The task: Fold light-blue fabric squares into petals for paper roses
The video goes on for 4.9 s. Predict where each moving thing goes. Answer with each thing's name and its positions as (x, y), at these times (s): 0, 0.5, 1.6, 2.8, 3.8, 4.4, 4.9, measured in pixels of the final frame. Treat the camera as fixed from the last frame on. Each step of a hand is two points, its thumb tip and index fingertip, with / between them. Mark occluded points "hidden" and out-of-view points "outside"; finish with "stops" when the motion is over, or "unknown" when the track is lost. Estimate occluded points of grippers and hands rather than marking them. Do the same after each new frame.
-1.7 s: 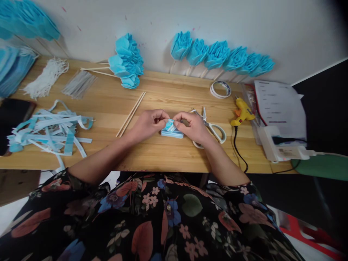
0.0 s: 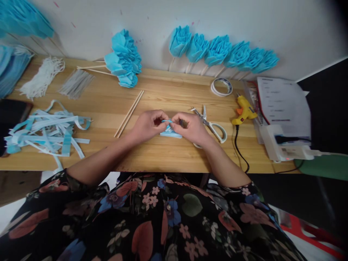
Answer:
light-blue folded fabric petal: (169, 126) (169, 124) (168, 126) (168, 118) (170, 116) (172, 113) (162, 91)
left hand: (169, 123)/(165, 125) (167, 120)/(167, 123) (167, 122)/(165, 125) (168, 123)/(163, 125) (168, 123)/(163, 126) (167, 117)/(164, 121) (128, 125)/(131, 120)
right hand: (170, 124)/(173, 127) (173, 123)/(173, 125) (171, 124)/(172, 127) (171, 123)/(177, 127) (173, 122)/(181, 126) (177, 114)/(177, 118) (169, 90)/(170, 97)

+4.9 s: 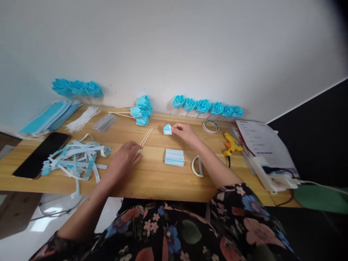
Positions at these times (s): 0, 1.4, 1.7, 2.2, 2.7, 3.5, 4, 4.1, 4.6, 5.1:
light-blue folded fabric petal: (167, 129) (162, 124) stops
light-blue and white fabric square: (175, 154) (175, 154) (175, 154) (175, 153) (173, 141) (173, 138) stops
left hand: (141, 154)/(143, 150) (172, 144)/(176, 145) (168, 142)/(173, 142) (173, 141)/(175, 141) (174, 143)/(175, 136) (174, 140)/(175, 137) (175, 144)/(176, 134) (173, 143)/(174, 133) (172, 142)/(173, 127) (175, 140)/(177, 142)
right hand: (172, 129)/(173, 133) (187, 153)/(185, 153) (177, 153)/(178, 150) (179, 149)/(179, 152) (182, 137)/(179, 132) (181, 140)/(180, 142) (181, 140)/(180, 139) (180, 140)/(180, 136) (176, 144)/(177, 129) (176, 144)/(178, 129)

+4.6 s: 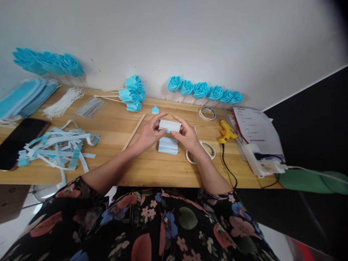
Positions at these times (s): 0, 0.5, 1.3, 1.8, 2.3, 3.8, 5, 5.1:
left hand: (166, 130)/(167, 113) (169, 127)/(171, 129) (165, 128)/(165, 133) (167, 129)/(163, 137) (169, 126)/(167, 136) stops
right hand: (170, 131)/(172, 116) (170, 131)/(173, 115) (172, 134)/(166, 135) (171, 132)/(170, 132) (173, 129)/(173, 119) (171, 131)/(168, 131) (169, 132)/(169, 126) (169, 132)/(169, 126)

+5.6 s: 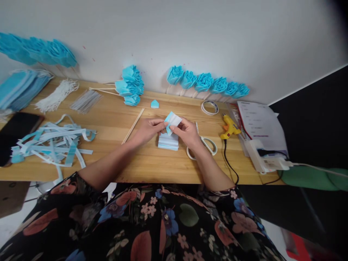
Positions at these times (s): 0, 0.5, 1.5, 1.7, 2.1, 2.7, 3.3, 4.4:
light-blue and white fabric square: (172, 121) (171, 132) (169, 128) (170, 127) (173, 123) (169, 121) (168, 120) (172, 124)
right hand: (169, 127)/(170, 124) (171, 126)/(171, 125) (176, 121)/(170, 123) (171, 125)/(171, 130) (172, 124)/(175, 129) (173, 124)/(173, 122) (171, 127)/(172, 129) (171, 124)/(175, 128)

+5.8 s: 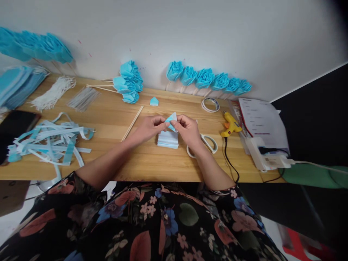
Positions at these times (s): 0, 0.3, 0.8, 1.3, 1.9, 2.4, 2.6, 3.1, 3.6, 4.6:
light-blue and white fabric square: (172, 122) (172, 125) (170, 123) (169, 122) (166, 119) (167, 119) (168, 119) (167, 121) (168, 128) (167, 124)
left hand: (169, 124)/(165, 129) (170, 129)/(164, 133) (168, 125)/(162, 130) (170, 124)/(165, 129) (167, 121)/(162, 126) (167, 123)/(164, 127) (168, 123)/(164, 127) (169, 126)/(163, 130) (171, 131)/(164, 134) (170, 125)/(165, 129)
right hand: (170, 121)/(173, 125) (168, 124)/(173, 128) (173, 119)/(174, 128) (173, 120)/(173, 125) (170, 127)/(167, 127) (169, 124)/(171, 123) (170, 124)/(171, 114) (168, 125)/(167, 120) (170, 124)/(169, 126) (175, 120)/(168, 115)

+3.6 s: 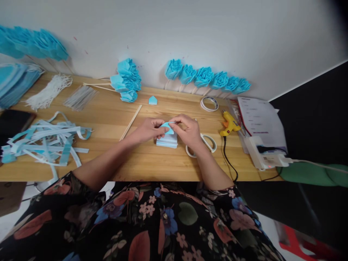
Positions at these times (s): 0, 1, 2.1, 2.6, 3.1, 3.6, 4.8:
light-blue and white fabric square: (167, 128) (166, 123) stops
left hand: (170, 131)/(163, 133) (169, 124)/(163, 128) (166, 124)/(162, 129) stops
right hand: (169, 123)/(168, 125) (173, 119)/(167, 114) (169, 123)/(170, 127) (215, 112)/(210, 115) (198, 129)/(197, 126) (199, 127)/(196, 124) (194, 128)/(191, 127)

